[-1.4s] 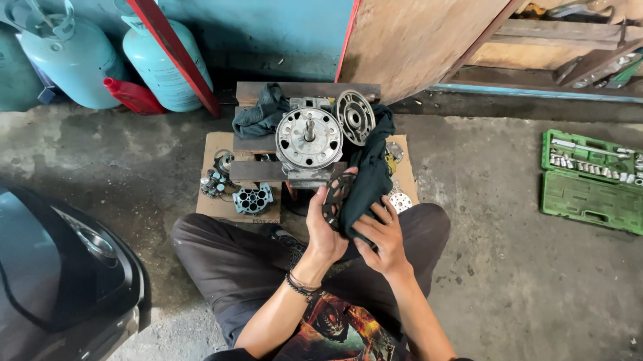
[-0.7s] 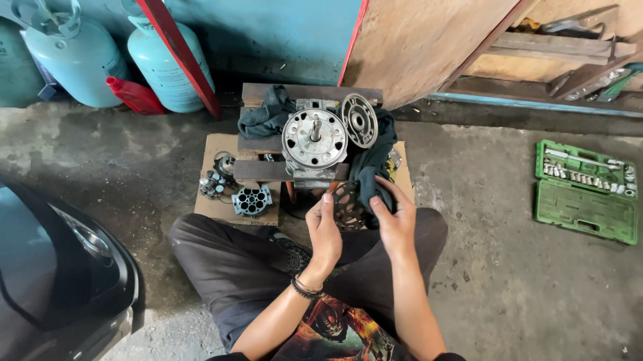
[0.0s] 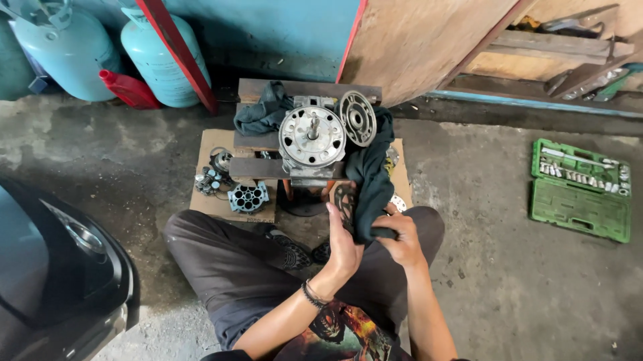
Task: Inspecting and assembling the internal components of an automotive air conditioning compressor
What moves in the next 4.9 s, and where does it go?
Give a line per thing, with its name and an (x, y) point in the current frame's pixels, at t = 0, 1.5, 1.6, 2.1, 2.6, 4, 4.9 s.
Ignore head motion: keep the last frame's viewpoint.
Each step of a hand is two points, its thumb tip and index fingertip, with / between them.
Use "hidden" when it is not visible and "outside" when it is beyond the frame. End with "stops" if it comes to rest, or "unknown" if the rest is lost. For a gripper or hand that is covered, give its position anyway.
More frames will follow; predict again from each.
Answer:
black perforated round gasket: (344, 207) (349, 210) (348, 209) (340, 206) (343, 212) (297, 202) (338, 191)
dark green rag: (371, 178) (384, 170) (384, 172) (376, 178) (371, 174) (336, 157) (336, 157)
left hand: (330, 199)/(340, 179) (331, 204)/(348, 177) (334, 202)/(348, 175) (323, 205)/(339, 178) (336, 209)/(349, 187) (258, 198)/(281, 165) (316, 205)/(293, 165)
right hand: (371, 237)/(370, 227) (368, 220)/(368, 211) (367, 217)/(364, 211) (360, 242)/(359, 241) (348, 223)/(352, 220) (388, 228)/(405, 237) (365, 204)/(364, 197)

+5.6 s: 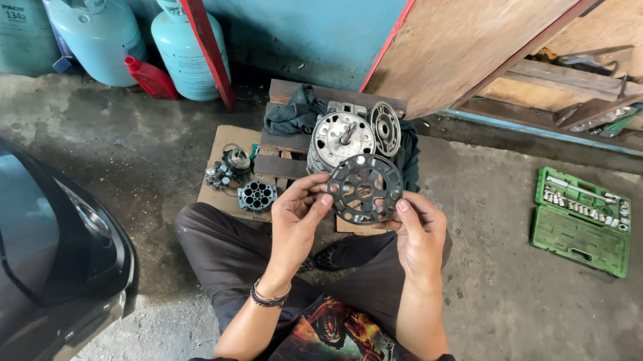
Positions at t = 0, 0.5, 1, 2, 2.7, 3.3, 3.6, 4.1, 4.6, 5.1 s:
left hand: (331, 196)/(326, 176) (329, 194)/(323, 175) (329, 197)/(324, 177) (328, 198)/(325, 181) (318, 192)/(308, 173) (323, 196)/(305, 169) (323, 194)/(305, 169) (322, 195)/(305, 174) (324, 197)/(306, 175) (321, 196)/(298, 180)
right hand: (403, 201)/(393, 196) (392, 204)/(387, 193) (396, 202)/(393, 191) (397, 203)/(394, 202) (392, 194)/(391, 198) (392, 196)/(390, 200) stops

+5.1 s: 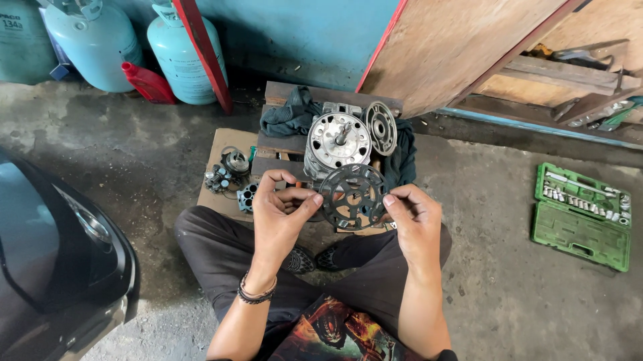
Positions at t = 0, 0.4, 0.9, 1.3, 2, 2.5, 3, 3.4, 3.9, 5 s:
black perforated round gasket: (353, 197) (353, 196) (354, 197) (354, 199) (357, 203) (361, 211) (355, 198) (350, 176) (349, 178) (349, 169)
left hand: (317, 197)/(294, 182) (317, 196)/(292, 183) (318, 198)/(291, 183) (318, 199)/(293, 186) (324, 213)/(312, 190) (335, 233)/(331, 199) (338, 220)/(330, 199) (350, 212)/(333, 198) (336, 207)/(341, 212) (313, 171)/(318, 166)
right hand: (385, 198)/(385, 204) (385, 197)/(384, 203) (386, 198)/(384, 204) (385, 198)/(385, 203) (388, 193)/(386, 198) (382, 191)/(377, 194) (427, 190)/(394, 178) (351, 217)/(354, 211) (368, 210)/(367, 208) (385, 170)/(382, 171)

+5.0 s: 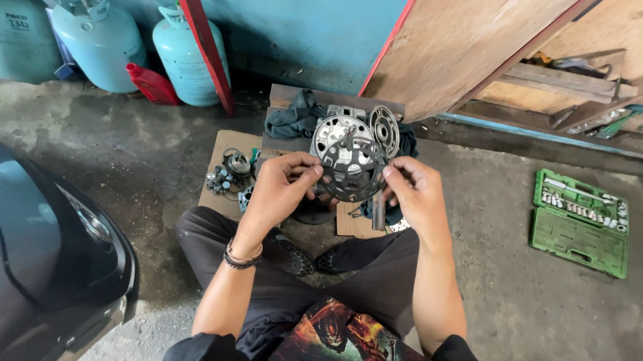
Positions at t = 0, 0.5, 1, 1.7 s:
black perforated round gasket: (353, 168) (355, 126) (351, 135) (345, 140)
left hand: (318, 169)/(322, 165) (322, 130)/(323, 122) (321, 135)/(319, 112) (314, 138)/(308, 120)
right hand: (388, 170)/(385, 172) (390, 126)/(384, 130) (385, 135)/(381, 139) (374, 143)/(371, 145)

